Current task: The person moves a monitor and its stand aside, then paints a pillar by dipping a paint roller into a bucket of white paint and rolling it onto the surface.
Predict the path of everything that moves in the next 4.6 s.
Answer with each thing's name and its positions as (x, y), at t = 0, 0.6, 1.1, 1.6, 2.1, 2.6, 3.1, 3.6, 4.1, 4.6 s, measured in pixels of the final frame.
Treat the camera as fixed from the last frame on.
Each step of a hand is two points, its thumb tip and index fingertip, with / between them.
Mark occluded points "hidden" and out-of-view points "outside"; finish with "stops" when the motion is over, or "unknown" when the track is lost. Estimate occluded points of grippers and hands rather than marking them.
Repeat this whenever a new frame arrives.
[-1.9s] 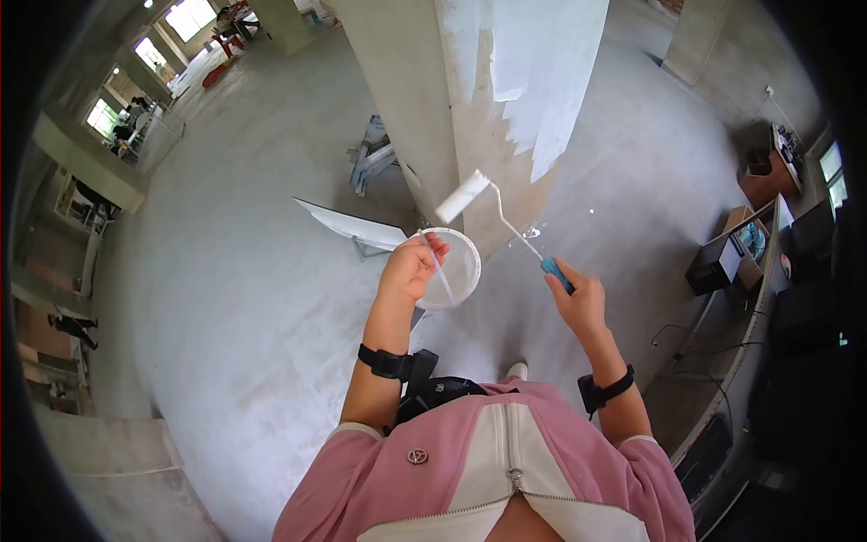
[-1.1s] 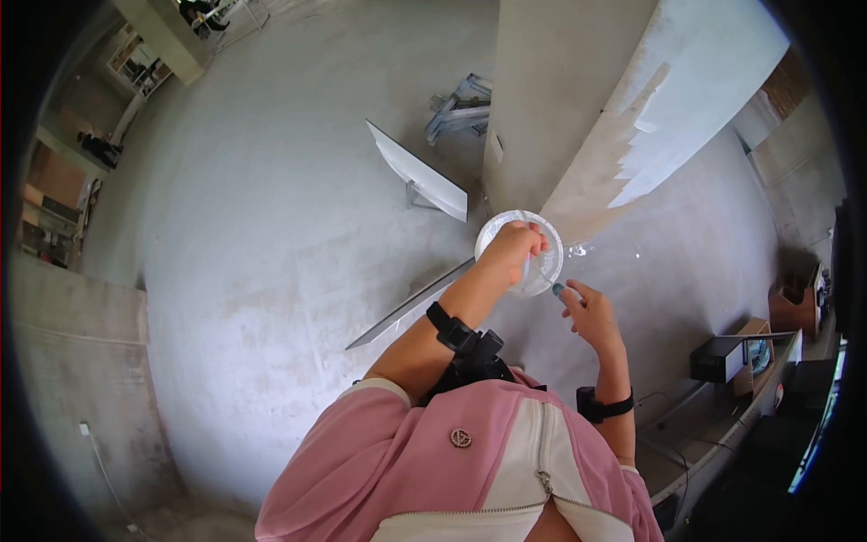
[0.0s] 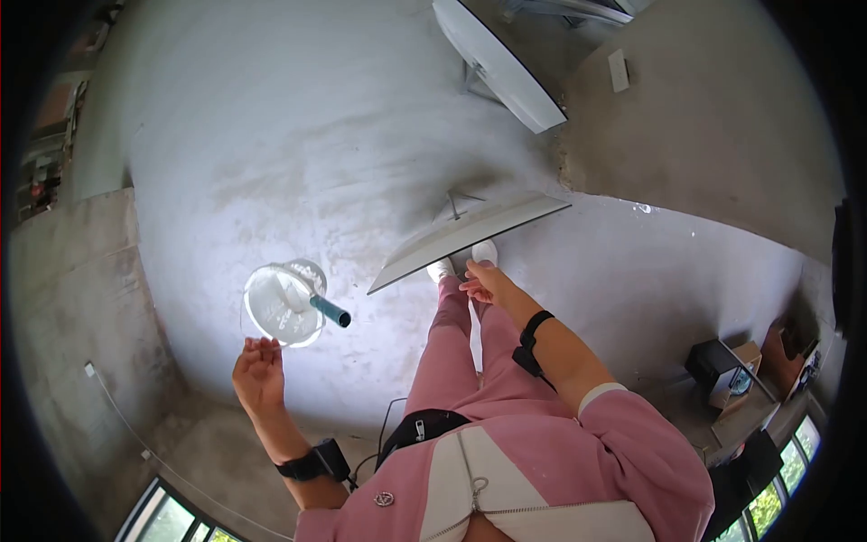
small paint roller with blue handle: (310, 298) (305, 352) (293, 359) (290, 353) (292, 363) (286, 415) (246, 382) (251, 369) stops
white paint bucket: (287, 302) (297, 359) (282, 363) (283, 361) (286, 360) (270, 402) (228, 380) (235, 370) stops
white-backed monitor with stand: (467, 236) (457, 238) (400, 257) (393, 254) (367, 303) stops
white-backed monitor with stand: (499, 65) (499, 65) (499, 65) (499, 65) (532, 54) (497, 57) (394, 94) (340, 161) (294, 183) (280, 193)
left hand: (258, 354)/(250, 341) (266, 391)/(266, 388) (268, 401)/(267, 397) (259, 390)/(260, 388) (252, 418)/(253, 408) (237, 472)/(239, 464) (206, 424)/(205, 418) (216, 415)/(216, 409) stops
right hand: (465, 263)/(466, 276) (439, 248)/(440, 258) (375, 273)/(377, 275) (368, 260)/(368, 268) (595, 145)/(614, 131) (575, 195)/(582, 198) (386, 181)/(393, 186) (300, 233)/(304, 241) (288, 258)/(294, 264) (284, 248)/(296, 268)

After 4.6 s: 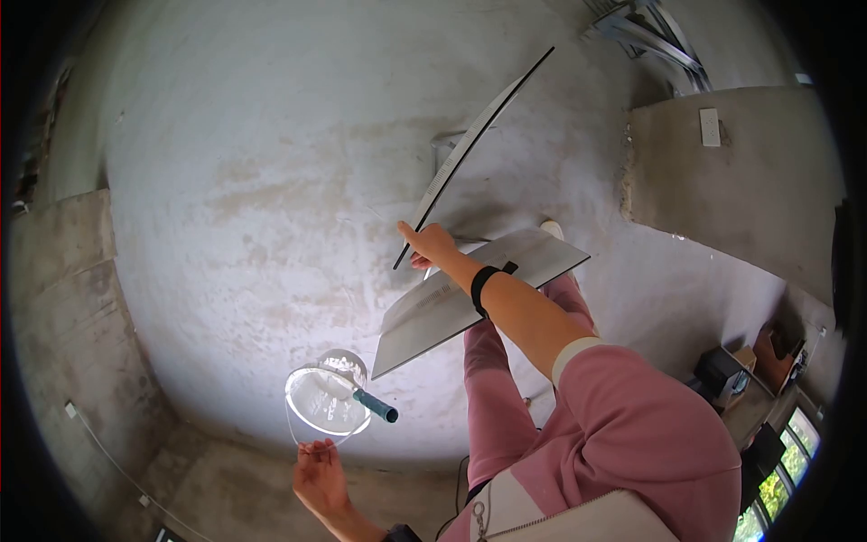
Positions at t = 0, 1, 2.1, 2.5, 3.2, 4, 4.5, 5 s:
small paint roller with blue handle: (352, 392) (712, 468) (768, 427) (781, 421) (815, 378) (813, 384) (821, 384) (810, 371)
white paint bucket: (328, 394) (743, 482) (781, 428) (787, 428) (791, 416) (782, 424) (780, 424) (775, 438)
white-backed monitor with stand: (467, 146) (673, 350) stops
left hand: (303, 456)/(303, 448) (729, 504)/(735, 495) (786, 426)/(793, 413) (792, 427)/(801, 414) (793, 418)/(802, 402) (784, 430)/(793, 412) (781, 431)/(791, 412) (774, 446)/(786, 426)
right hand: (404, 227)/(415, 255) (694, 488)/(694, 479) (752, 448)/(747, 446) (765, 440)/(760, 440) (791, 406)/(792, 397) (789, 410)/(793, 401) (797, 412)/(799, 402) (783, 402)/(785, 392)

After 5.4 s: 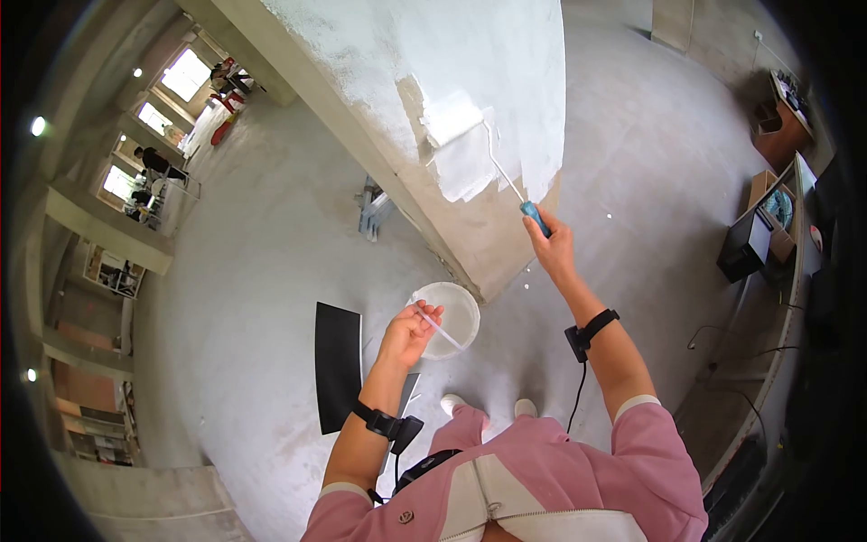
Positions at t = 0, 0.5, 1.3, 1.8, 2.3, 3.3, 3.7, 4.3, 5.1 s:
small paint roller with blue handle: (494, 163) (486, 142) (523, 151) (524, 222) (521, 201) (508, 193) (508, 240) (496, 203) (488, 139)
white paint bucket: (444, 320) (442, 317) (434, 323) (439, 321) (439, 322) (433, 322) (429, 321) (427, 328) (428, 332)
left hand: (420, 331)/(423, 305) (418, 330)/(420, 302) (405, 336)/(408, 310) (405, 345)/(409, 316) (407, 341)/(412, 313) (404, 342)/(407, 316) (403, 347)/(405, 318) (402, 349)/(404, 320) (403, 340)/(408, 308)
right hand: (527, 218)/(531, 209) (520, 204)/(524, 189) (551, 200)/(555, 190) (549, 258)/(553, 250) (553, 240)/(556, 230) (539, 241)/(544, 228) (533, 275)/(538, 264) (532, 249)/(536, 235) (536, 206)/(543, 188)

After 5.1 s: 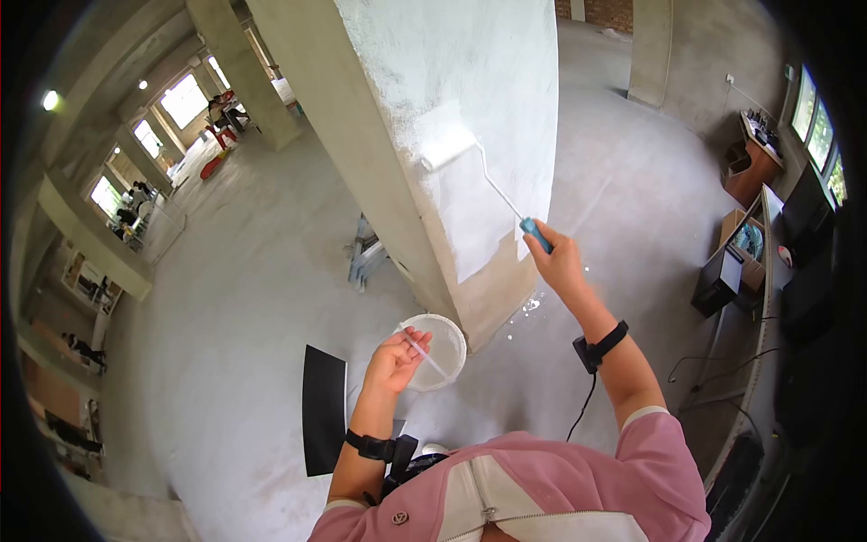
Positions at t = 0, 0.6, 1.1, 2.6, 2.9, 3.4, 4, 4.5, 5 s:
small paint roller with blue handle: (490, 183) (486, 166) (482, 106) (484, 78) (497, 169) (501, 180) (519, 147) (509, 190) (517, 194)
white paint bucket: (431, 352) (427, 360) (424, 359) (414, 365) (418, 359) (416, 360) (421, 356) (427, 361) (430, 355)
right hand: (528, 238)/(533, 224) (534, 222)/(538, 207) (523, 172)/(524, 146) (534, 156)/(533, 129) (542, 233)/(539, 209) (535, 233)/(536, 212) (544, 202)/(543, 183) (539, 238)/(541, 220) (546, 237)/(547, 219)

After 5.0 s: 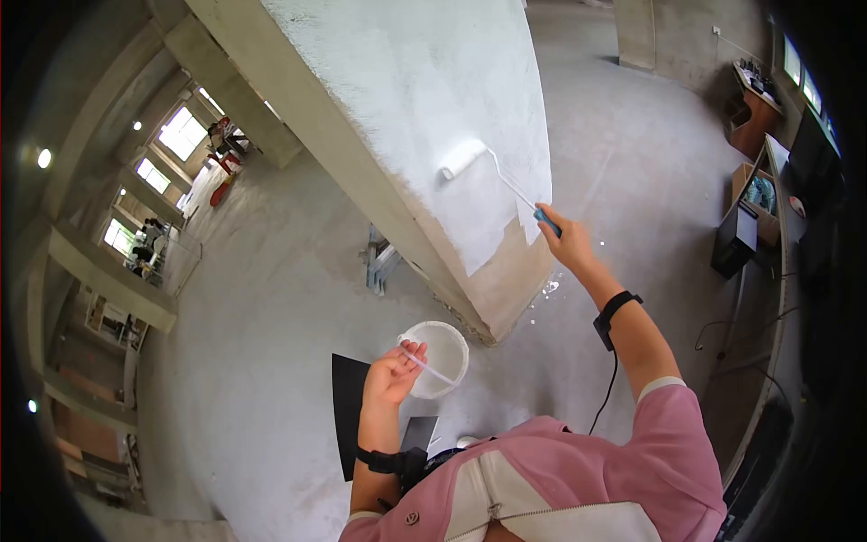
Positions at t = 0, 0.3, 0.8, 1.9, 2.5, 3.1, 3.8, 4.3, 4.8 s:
small paint roller with blue handle: (504, 182) (510, 205) (493, 82) (468, 236) (443, 190) (453, 206) (435, 122) (421, 29) (451, 52)
right hand: (541, 222)/(539, 203) (546, 239)/(544, 223) (540, 128)/(538, 114) (506, 281)/(504, 257) (501, 242)/(496, 213) (501, 261)/(499, 235) (501, 193)/(500, 159) (503, 92)/(504, 68) (530, 111)/(529, 90)

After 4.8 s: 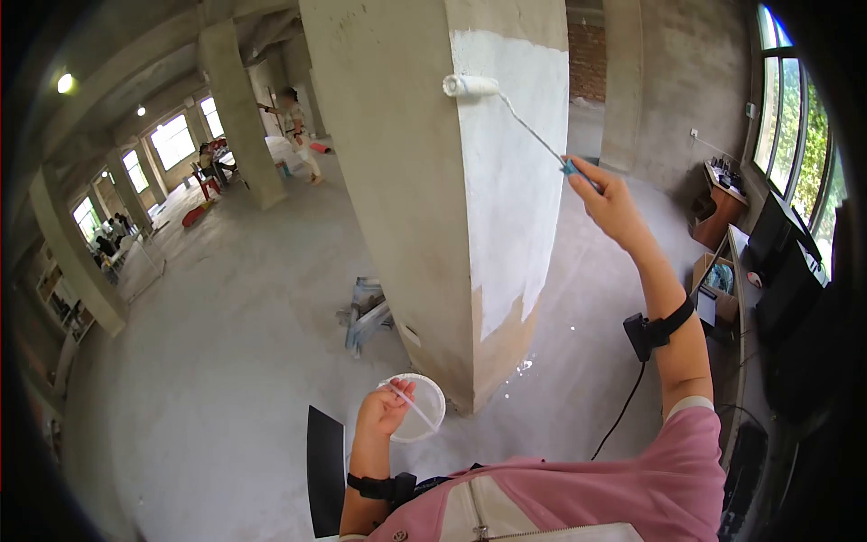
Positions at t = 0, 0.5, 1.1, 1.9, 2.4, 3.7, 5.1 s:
small paint roller with blue handle: (522, 123) (523, 134) (483, 310) (459, 308) (468, 301) (494, 280) (482, 311)
white paint bucket: (412, 408) (416, 402) (422, 400) (412, 406) (404, 405) (406, 408) (433, 380)
left hand: (396, 399)/(397, 381) (394, 403)/(397, 380) (399, 408)/(400, 387) (397, 417)/(396, 399) (397, 419)/(393, 399) (399, 417)/(397, 399) (413, 394)/(404, 376)
right hand: (571, 177)/(568, 164) (549, 184)/(549, 169) (508, 347)/(507, 329) (486, 339)/(486, 324) (488, 332)/(489, 318) (505, 314)/(507, 310) (505, 336)/(508, 328)

